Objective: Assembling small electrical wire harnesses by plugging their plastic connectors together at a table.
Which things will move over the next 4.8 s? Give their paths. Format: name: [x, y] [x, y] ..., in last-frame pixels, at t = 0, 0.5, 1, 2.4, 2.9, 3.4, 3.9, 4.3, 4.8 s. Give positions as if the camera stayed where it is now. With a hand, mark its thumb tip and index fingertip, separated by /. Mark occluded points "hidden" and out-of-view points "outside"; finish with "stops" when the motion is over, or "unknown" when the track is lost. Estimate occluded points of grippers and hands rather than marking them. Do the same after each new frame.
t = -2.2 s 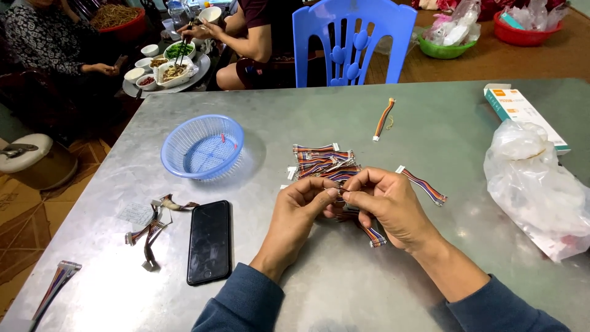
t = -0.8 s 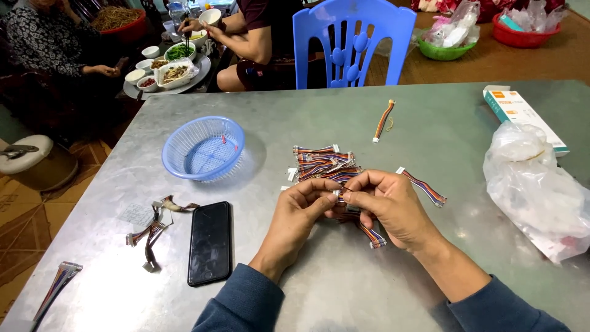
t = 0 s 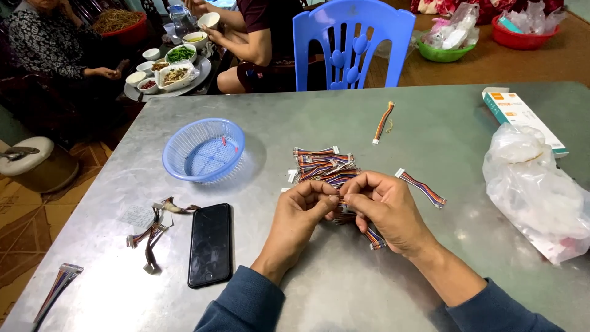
multicolored wire harness: [344, 203] [343, 201] [344, 201] [439, 194] stops
multicolored wire harness: hidden hidden hidden [353, 215] [346, 183] [339, 183] [352, 180] [341, 181] [348, 184]
left hand: [340, 200]/[338, 191] [334, 200]/[338, 186] [334, 200]/[339, 187] [307, 188]/[315, 178] [316, 205]/[320, 200] [337, 200]/[335, 200] [345, 203]/[336, 193] [337, 201]/[336, 195] [343, 199]/[347, 200]
right hand: [345, 199]/[348, 197] [346, 197]/[353, 197] [346, 195]/[346, 195] [368, 218]/[372, 224] [347, 197]/[348, 175] [345, 184]/[345, 185] [348, 185]/[351, 185] [354, 182]/[354, 191] [344, 187]/[344, 184]

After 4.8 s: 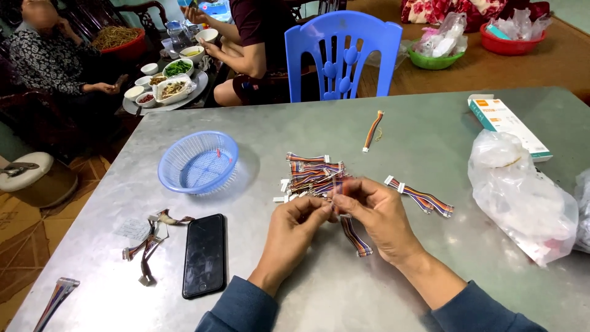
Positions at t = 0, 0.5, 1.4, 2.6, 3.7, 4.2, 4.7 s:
multicolored wire harness: [336, 192] [354, 195] [350, 195] [342, 198] stops
small white plastic connector: hidden [310, 211] [319, 203] [321, 199] [323, 200] stops
left hand: [333, 206]/[337, 208] [311, 216]/[314, 206] [319, 204]/[324, 195] [318, 200]/[322, 188] [319, 202]/[325, 190] [324, 201]/[326, 196] [322, 204]/[327, 190]
right hand: [333, 195]/[333, 192] [340, 198]/[339, 195] [338, 205]/[340, 198] [332, 210]/[335, 204] [329, 211]/[334, 209] [330, 206]/[332, 201] [332, 208]/[336, 202]

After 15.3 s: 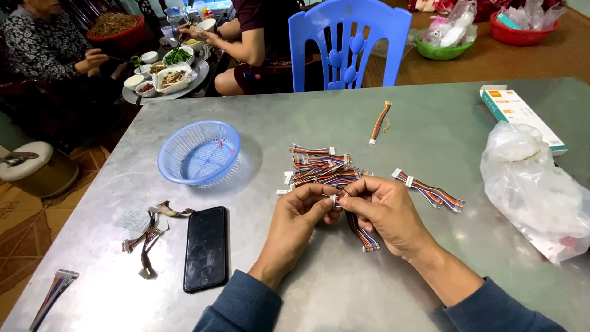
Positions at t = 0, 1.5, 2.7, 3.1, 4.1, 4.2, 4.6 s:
multicolored wire harness: [344, 199] [342, 201] hidden [422, 188] stops
multicolored wire harness: hidden hidden [354, 195] [357, 202] [348, 184] [349, 184] [343, 185]
multicolored wire harness: [360, 232] [360, 232] [360, 232] [361, 236] [337, 237] stops
left hand: [331, 201]/[337, 190] [331, 200]/[337, 191] [301, 197]/[304, 182] [355, 228]/[358, 216] [343, 203]/[343, 202] [340, 204]/[341, 207] [338, 203]/[338, 203]
right hand: [337, 201]/[343, 200] [341, 203]/[346, 200] [373, 194]/[373, 188] [364, 205]/[360, 203] [344, 196]/[346, 202] [344, 195]/[348, 201] [344, 191]/[349, 186]

